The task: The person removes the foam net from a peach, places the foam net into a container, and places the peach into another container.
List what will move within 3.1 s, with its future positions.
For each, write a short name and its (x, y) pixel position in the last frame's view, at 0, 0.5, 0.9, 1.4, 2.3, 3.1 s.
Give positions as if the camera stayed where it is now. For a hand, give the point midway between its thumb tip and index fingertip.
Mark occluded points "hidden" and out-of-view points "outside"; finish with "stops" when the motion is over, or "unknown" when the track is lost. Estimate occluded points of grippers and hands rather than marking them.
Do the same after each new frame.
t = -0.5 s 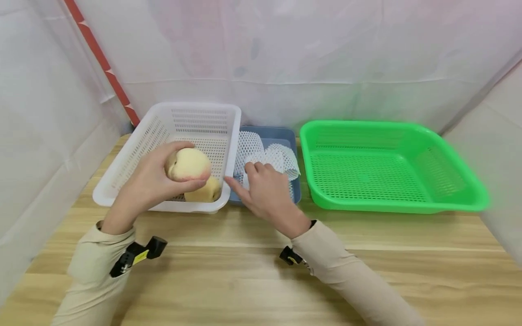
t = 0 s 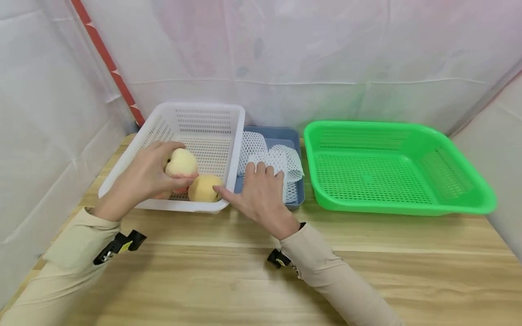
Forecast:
pale yellow and pink peach: (181, 165) (183, 159) (197, 154) (207, 156) (214, 158) (219, 146)
left hand: (193, 165) (192, 158) (205, 154) (216, 156) (223, 157) (221, 170)

